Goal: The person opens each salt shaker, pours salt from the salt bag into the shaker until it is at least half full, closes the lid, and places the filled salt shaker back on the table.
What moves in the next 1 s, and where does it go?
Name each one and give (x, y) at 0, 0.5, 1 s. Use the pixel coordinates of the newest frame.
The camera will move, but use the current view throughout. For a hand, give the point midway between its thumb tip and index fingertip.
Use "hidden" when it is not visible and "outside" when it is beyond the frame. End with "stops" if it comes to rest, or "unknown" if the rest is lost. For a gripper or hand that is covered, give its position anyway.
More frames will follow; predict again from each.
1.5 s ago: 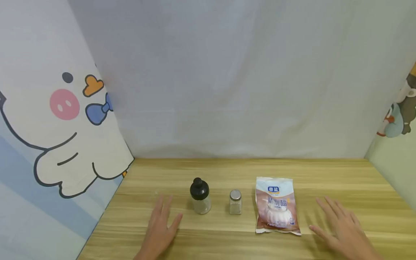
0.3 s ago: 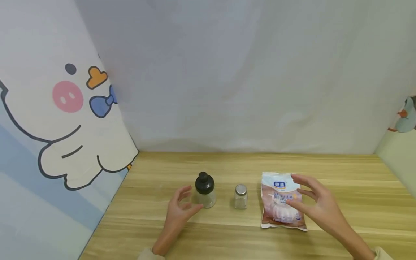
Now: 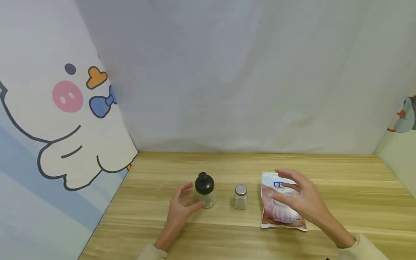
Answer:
right hand: (268, 179) (247, 176) (225, 175)

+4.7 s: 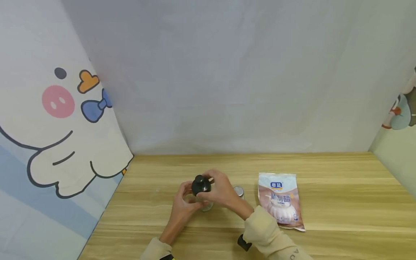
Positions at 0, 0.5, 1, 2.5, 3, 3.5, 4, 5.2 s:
black jar lid with knob: (201, 186) (201, 185) (201, 186) (201, 185) (202, 183) (213, 188) (235, 195) (274, 229)
right hand: (197, 183) (196, 182) (198, 182) (197, 181) (198, 180) (208, 185) (227, 192) (262, 224)

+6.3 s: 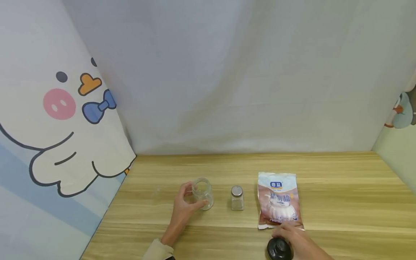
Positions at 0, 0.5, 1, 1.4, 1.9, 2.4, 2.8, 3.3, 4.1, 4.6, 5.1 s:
left hand: (199, 188) (199, 188) (197, 184) (200, 182) (216, 185) (229, 190) (231, 192) stops
right hand: (266, 243) (269, 245) (279, 217) (282, 198) (275, 187) (265, 185) (256, 185) (240, 187) (231, 189) stops

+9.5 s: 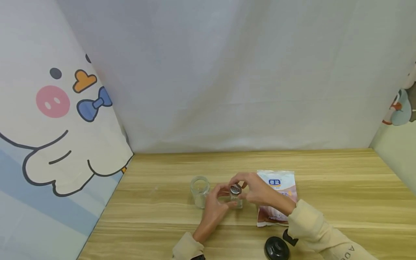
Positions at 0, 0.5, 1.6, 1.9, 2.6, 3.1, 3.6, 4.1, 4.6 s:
silver salt shaker cap: (235, 189) (235, 189) (245, 187) (257, 194) (287, 213) (304, 238) (310, 256) outside hidden
right hand: (229, 187) (229, 187) (237, 186) (248, 192) (277, 211) (291, 233) (296, 249) (299, 255) (303, 246)

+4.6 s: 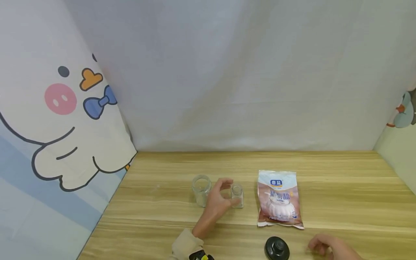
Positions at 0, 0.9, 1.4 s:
left hand: (233, 186) (248, 168) unknown
right hand: (303, 245) (294, 210) unknown

